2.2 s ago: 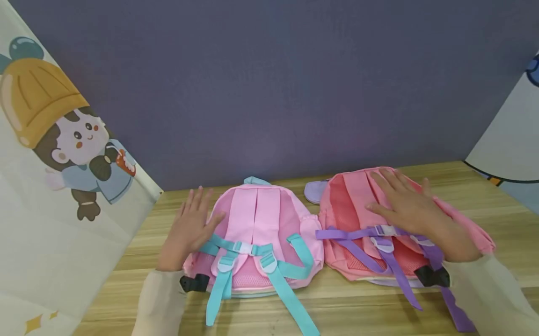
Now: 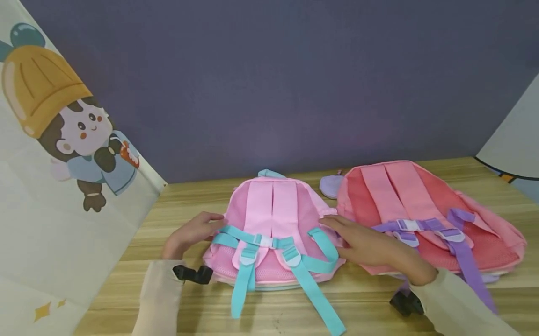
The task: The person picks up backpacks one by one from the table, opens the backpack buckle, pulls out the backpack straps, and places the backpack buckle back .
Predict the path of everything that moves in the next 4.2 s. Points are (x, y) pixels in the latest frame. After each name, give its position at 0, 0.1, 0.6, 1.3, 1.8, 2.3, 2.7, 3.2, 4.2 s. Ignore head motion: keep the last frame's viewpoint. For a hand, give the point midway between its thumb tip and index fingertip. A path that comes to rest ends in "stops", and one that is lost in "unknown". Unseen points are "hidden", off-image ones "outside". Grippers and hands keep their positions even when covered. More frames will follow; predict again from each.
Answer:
light pink backpack with teal straps: (275, 231) (275, 230) (289, 229) (309, 230) (319, 226) (319, 225) (319, 226) (319, 227) (320, 233)
coral backpack with purple straps: (421, 220) (421, 220) (435, 219) (453, 218) (463, 213) stops
left hand: (228, 224) (229, 223) (240, 223) (257, 225) (269, 222) (271, 224) (267, 215) (293, 219) (309, 243)
right hand: (330, 238) (329, 239) (342, 241) (367, 240) (379, 235) (377, 236) (368, 219) (339, 221) (317, 246)

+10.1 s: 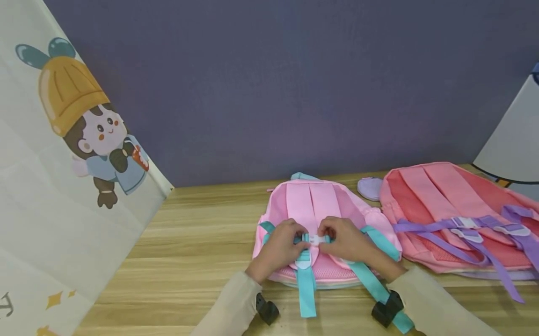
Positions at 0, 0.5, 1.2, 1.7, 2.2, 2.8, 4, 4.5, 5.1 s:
right hand: (323, 245) (326, 244) (327, 243) (326, 243) (323, 243) (313, 236) (310, 243) (310, 240) (311, 237)

